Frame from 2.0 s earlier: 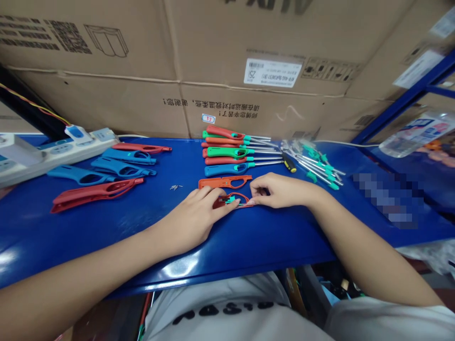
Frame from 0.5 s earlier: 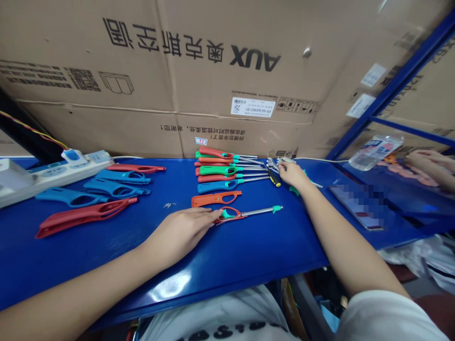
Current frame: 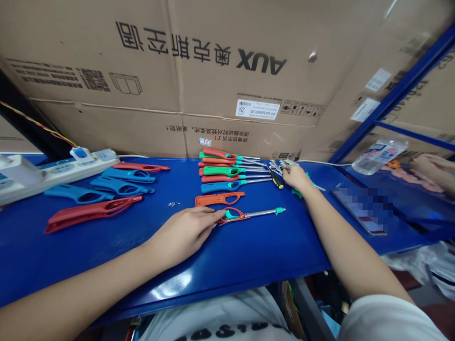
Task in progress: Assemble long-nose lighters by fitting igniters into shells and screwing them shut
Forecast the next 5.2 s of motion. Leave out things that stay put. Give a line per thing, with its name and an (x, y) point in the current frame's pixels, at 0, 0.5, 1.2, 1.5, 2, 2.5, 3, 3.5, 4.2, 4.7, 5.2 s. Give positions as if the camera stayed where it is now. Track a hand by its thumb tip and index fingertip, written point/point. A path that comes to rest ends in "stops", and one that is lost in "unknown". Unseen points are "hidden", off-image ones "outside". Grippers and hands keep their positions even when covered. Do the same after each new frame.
open orange lighter shell with green trigger and metal nose: (234, 215) (235, 216) (229, 216) (224, 218) (224, 218) (229, 216) (231, 216) (226, 215) (228, 215) (226, 217) (223, 216)
small silver and white igniter: hidden hidden (223, 194) (220, 202) (215, 200) (213, 200) (217, 204) (218, 207) (214, 210) (214, 214) (214, 204)
left hand: (215, 223)/(228, 215) (212, 225)/(229, 214) (221, 215)/(229, 207) (219, 209)/(228, 213) (220, 204)/(223, 211) (221, 207)/(215, 209) (224, 212)/(217, 212) (223, 215)/(217, 213) (220, 215)/(219, 209) (221, 218)/(219, 213) (216, 201)/(213, 219)

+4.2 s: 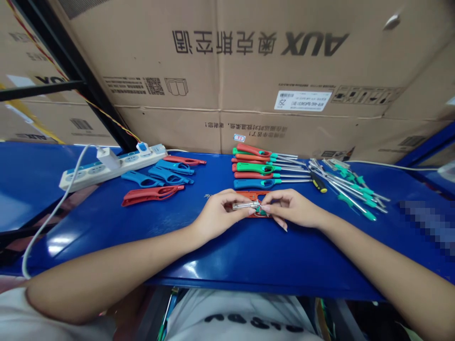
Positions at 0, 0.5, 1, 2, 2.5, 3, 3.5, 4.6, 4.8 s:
left hand: (254, 211)/(252, 205) (255, 215)/(253, 209) (252, 197)/(247, 214) (255, 212)/(257, 212) (253, 211)/(257, 212) (250, 201)/(253, 202) (253, 205)/(254, 205) (252, 205)/(255, 210) (253, 206)/(255, 211)

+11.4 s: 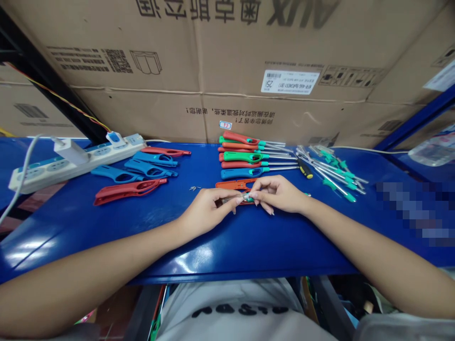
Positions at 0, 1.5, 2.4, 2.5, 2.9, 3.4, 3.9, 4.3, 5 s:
small silver and white igniter: (243, 197) (237, 202) stops
left hand: (242, 200)/(245, 202) (233, 204)/(237, 202) (232, 203)/(234, 201) (231, 203)/(233, 202) (231, 202)/(237, 201) (232, 203)/(238, 203) stops
right hand: (249, 197)/(253, 200) (250, 189)/(248, 194) (251, 190)/(249, 193) (251, 190)/(248, 194) (251, 190)/(248, 194) (248, 207)/(243, 203) (247, 207)/(240, 203) (250, 207)/(243, 203) (255, 212)/(242, 204)

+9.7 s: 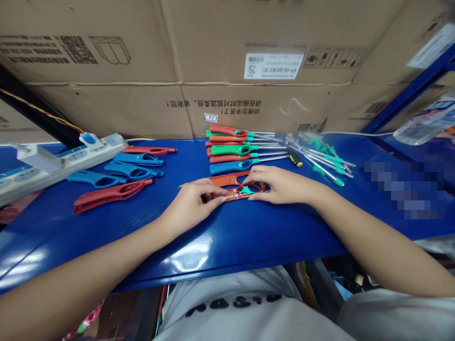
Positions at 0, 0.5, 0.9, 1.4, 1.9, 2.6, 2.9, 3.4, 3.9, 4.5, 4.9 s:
left hand: (226, 196)/(231, 194) (223, 196)/(229, 195) (220, 199)/(227, 197) (229, 211)/(244, 197) (230, 211)/(243, 199) (229, 210)/(242, 199) (229, 211)/(242, 200) (228, 210)/(242, 201) (228, 210)/(243, 201) (224, 206)/(243, 201) (226, 207)/(242, 202)
right hand: (250, 199)/(243, 188) (250, 199)/(241, 188) (250, 191)/(243, 182) (255, 196)/(257, 196) (254, 196)/(257, 198) (251, 196)/(255, 198) (256, 195)/(257, 196) (254, 195)/(256, 198) stops

